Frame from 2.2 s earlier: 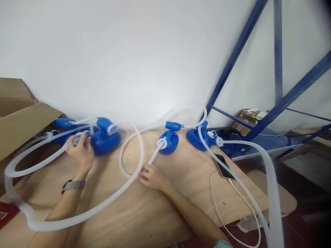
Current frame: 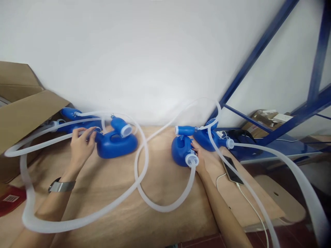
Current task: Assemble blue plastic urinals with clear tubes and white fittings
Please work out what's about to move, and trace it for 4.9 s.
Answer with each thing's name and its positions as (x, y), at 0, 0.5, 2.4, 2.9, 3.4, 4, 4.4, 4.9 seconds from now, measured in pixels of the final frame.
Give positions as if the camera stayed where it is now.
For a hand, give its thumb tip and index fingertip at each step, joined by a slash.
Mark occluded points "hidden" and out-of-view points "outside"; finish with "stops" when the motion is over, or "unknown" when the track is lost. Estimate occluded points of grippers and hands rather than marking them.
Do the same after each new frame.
blue urinal with funnel and tube: (116, 145) (121, 136) (115, 135) stops
blue urinal with funnel and tube: (183, 150) (157, 142) (148, 134) stops
blue urinal bottle: (208, 139) (208, 139) (209, 139) (191, 145) (177, 170) (180, 164) (188, 155) (188, 155)
blue funnel cup: (211, 124) (211, 124) (213, 125) (194, 127) (170, 141) (168, 138) (168, 137) (175, 133)
clear corrugated tube: (308, 193) (308, 193) (328, 198) outside outside hidden (264, 180) (242, 181)
left hand: (95, 131)/(96, 127) (104, 132)/(101, 128) (98, 212)/(105, 195) (150, 198)/(151, 192) (168, 144)/(165, 157) (171, 147)/(164, 156) (169, 147)/(162, 156) (171, 147)/(170, 151)
right hand: (191, 154)/(191, 148) (158, 151)/(162, 140) (212, 142)/(225, 136) (200, 151)/(201, 145) (187, 175)/(185, 164) (168, 136)/(173, 129) (166, 135)/(173, 128) (169, 134)/(185, 122)

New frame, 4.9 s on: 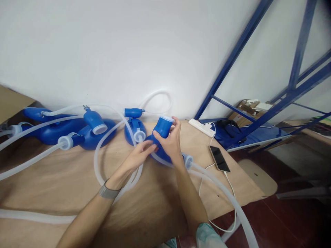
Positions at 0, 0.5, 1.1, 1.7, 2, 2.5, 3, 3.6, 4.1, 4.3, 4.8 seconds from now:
blue funnel cup: (162, 130) (169, 129) (168, 131) (165, 131) (164, 132) (166, 135) (171, 138) (197, 154) (185, 182) (167, 162) (155, 152)
clear corrugated tube: (230, 198) (251, 197) (250, 196) (271, 202) (261, 204) (260, 209) (243, 211) (265, 212) stops
left hand: (158, 145)/(157, 148) (158, 143)/(152, 149) (160, 149)/(156, 151) (161, 151)/(157, 153) (161, 148)/(159, 150) (163, 151)/(158, 162) (165, 159)/(162, 167) (149, 158)/(144, 160) (117, 149)/(122, 145) (138, 154)/(141, 150) (145, 150)/(147, 144)
right hand: (155, 131)/(172, 116) (164, 126)/(179, 114) (163, 129)/(176, 115) (166, 125)/(171, 116) (159, 132)/(172, 115) (167, 138)/(171, 116) (174, 129)/(174, 113) (208, 155)/(206, 120) (182, 180)/(177, 154) (160, 168)/(164, 147) (148, 159)/(155, 144)

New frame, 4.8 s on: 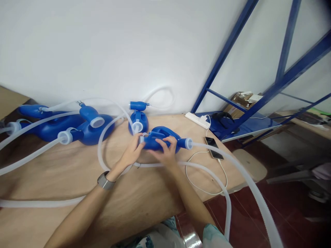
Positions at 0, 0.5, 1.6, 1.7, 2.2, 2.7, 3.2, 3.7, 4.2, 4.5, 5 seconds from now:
blue urinal bottle: (165, 136) (165, 136) (165, 136) (165, 136) (165, 136) (165, 136) (171, 133) (171, 135) (169, 133) (167, 132) (171, 124)
blue funnel cup: (154, 143) (153, 147) (155, 147) (156, 147) (157, 147) (159, 141) (156, 144) (162, 143) stops
clear corrugated tube: (251, 185) (251, 185) (251, 185) (251, 185) (251, 185) (251, 185) (250, 186) (261, 189) (246, 186) (239, 187) (239, 181)
left hand: (144, 142)/(146, 136) (151, 143)/(150, 145) (148, 140)/(144, 142) (151, 144)/(145, 149) (149, 141)/(142, 149) (148, 142)/(146, 134) (153, 142)/(149, 139) (172, 137)/(171, 123) (175, 136)/(173, 125) (173, 134)/(171, 124) (165, 126)/(174, 123)
right hand: (147, 149)/(153, 136) (145, 152)/(150, 144) (150, 152)/(153, 145) (149, 154)/(152, 146) (153, 154)/(156, 145) (159, 139)/(160, 137) (183, 133)/(185, 128) (180, 130)/(181, 129) (188, 118)/(185, 119) (208, 119)/(201, 118) (187, 118)/(184, 121)

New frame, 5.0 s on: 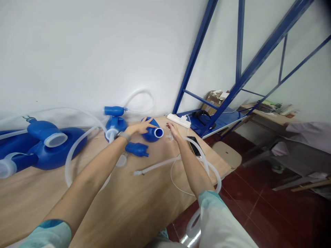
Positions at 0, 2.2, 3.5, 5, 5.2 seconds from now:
blue funnel cup: (137, 149) (137, 149) (137, 149) (121, 158) (123, 157)
clear corrugated tube: (217, 180) (212, 169) (190, 179) (194, 190) (194, 190)
white plastic ring: (108, 163) (108, 163) (108, 163) (113, 158) (109, 161)
left hand: (147, 132)/(156, 127) (177, 127)/(177, 117) (154, 136)/(154, 137) (115, 155)/(115, 159) (113, 162)/(111, 163)
right hand: (167, 121)/(166, 124) (314, 89)/(294, 91) (207, 135)/(206, 134) (132, 149)/(133, 144) (131, 158)/(129, 148)

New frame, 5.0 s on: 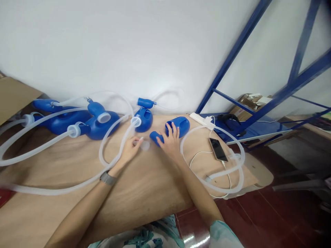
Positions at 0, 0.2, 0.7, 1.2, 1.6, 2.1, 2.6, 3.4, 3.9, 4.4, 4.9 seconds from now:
blue funnel cup: (157, 138) (156, 139) (157, 141) (153, 146) (152, 147) (150, 148) (147, 152) (147, 152) (147, 154) (159, 144) (156, 157)
white plastic ring: (139, 143) (135, 144) (137, 147) (135, 146) (137, 146) (137, 147) (135, 150) hidden hidden hidden (135, 148)
left hand: (143, 139)/(141, 143) (140, 145)/(137, 146) (139, 150)/(139, 141) (140, 139)/(143, 136) (141, 141)/(144, 139) (142, 141)/(142, 145) (142, 143)/(140, 146) (137, 135)/(146, 142) (137, 139)/(149, 140) (141, 139)/(146, 133) (134, 152)/(140, 143)
right hand: (157, 138)/(158, 133) (154, 146)/(153, 137) (158, 146)/(160, 135) (156, 148)/(156, 139) (154, 156)/(155, 142) (153, 155)/(148, 152) (152, 158)/(146, 157) (148, 159)/(143, 159) (146, 163)/(143, 163) (159, 151)/(159, 140) (173, 135)/(173, 126)

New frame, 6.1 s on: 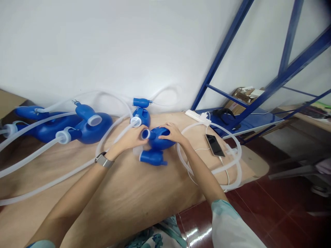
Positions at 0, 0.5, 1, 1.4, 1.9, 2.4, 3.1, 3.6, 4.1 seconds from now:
blue funnel cup: (152, 158) (152, 158) (152, 158) (152, 158) (152, 158) (152, 163) (148, 172) (144, 180) (148, 192)
translucent round lid: (138, 151) (138, 151) (138, 151) (139, 150) (140, 150) (141, 149) (135, 172) (129, 182) (128, 207)
left hand: (148, 140)/(149, 130) (151, 120)/(152, 129) (155, 144)/(162, 132) (151, 150)/(165, 145) (143, 122)/(149, 125) (145, 153)/(145, 146) (139, 167)/(144, 154) (129, 161)/(136, 150) (145, 209)/(140, 170)
right hand: (157, 137)/(159, 128) (156, 140)/(158, 130) (156, 140)/(158, 129) (157, 139)/(158, 130) (156, 139)/(157, 129) (154, 150)/(155, 146) (147, 180)/(148, 165) (145, 191)/(143, 194) (143, 211)/(147, 185)

